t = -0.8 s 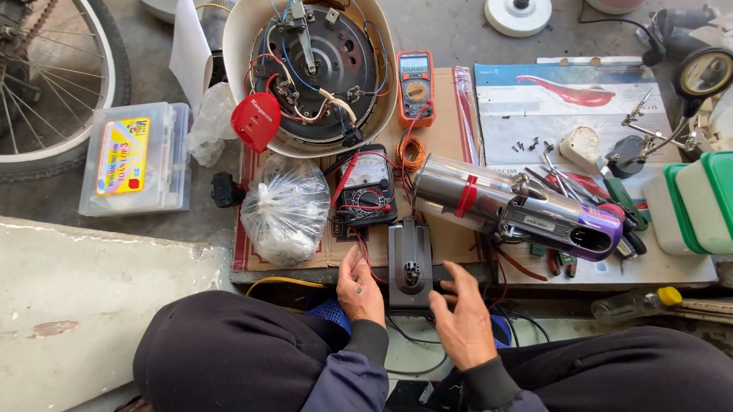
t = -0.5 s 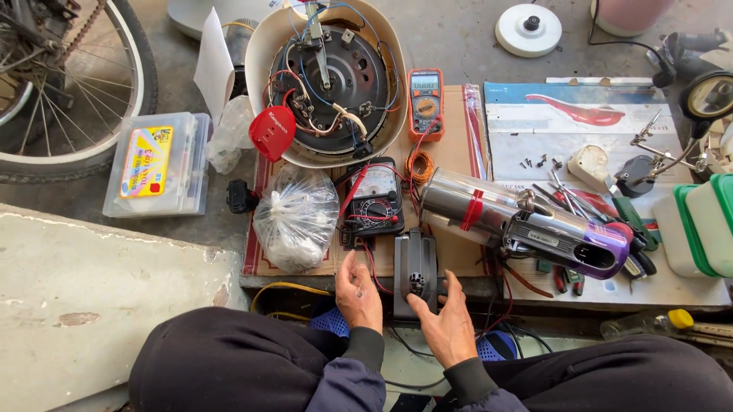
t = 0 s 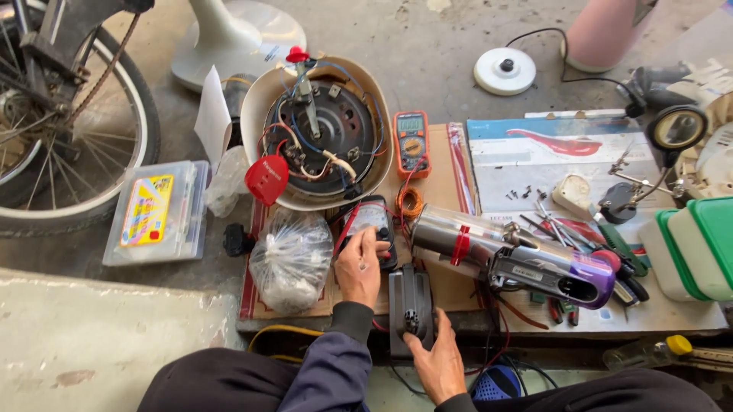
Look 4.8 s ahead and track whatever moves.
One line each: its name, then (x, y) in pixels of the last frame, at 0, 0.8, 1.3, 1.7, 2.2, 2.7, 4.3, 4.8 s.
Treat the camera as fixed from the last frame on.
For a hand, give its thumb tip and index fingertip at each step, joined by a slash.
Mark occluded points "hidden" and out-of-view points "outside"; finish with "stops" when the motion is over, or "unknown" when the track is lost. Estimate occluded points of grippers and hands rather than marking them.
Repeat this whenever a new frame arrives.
grey vacuum battery pack: (410, 311) (409, 330) (473, 354) (453, 345) (413, 306) (424, 293) stops
silver and purple handheld vacuum: (510, 255) (510, 255) (510, 255) (510, 255) (510, 255) (510, 255) (529, 109) (533, 99)
red and black multimeter test probes: hidden hidden (402, 265) (385, 276) (357, 269) (369, 271) hidden hidden
left hand: (371, 233)/(377, 231) (383, 233)/(386, 235) (417, 294)/(388, 274) (380, 298)/(368, 279) (349, 285)/(345, 278) (364, 291)/(358, 287) unknown
right hand: (408, 338)/(440, 311) (418, 355)/(425, 350) (477, 379)/(476, 378) (458, 371)/(462, 363) (413, 327)/(413, 318) (445, 325)/(460, 302) (573, 72)/(589, 88) (580, 96)/(575, 106)

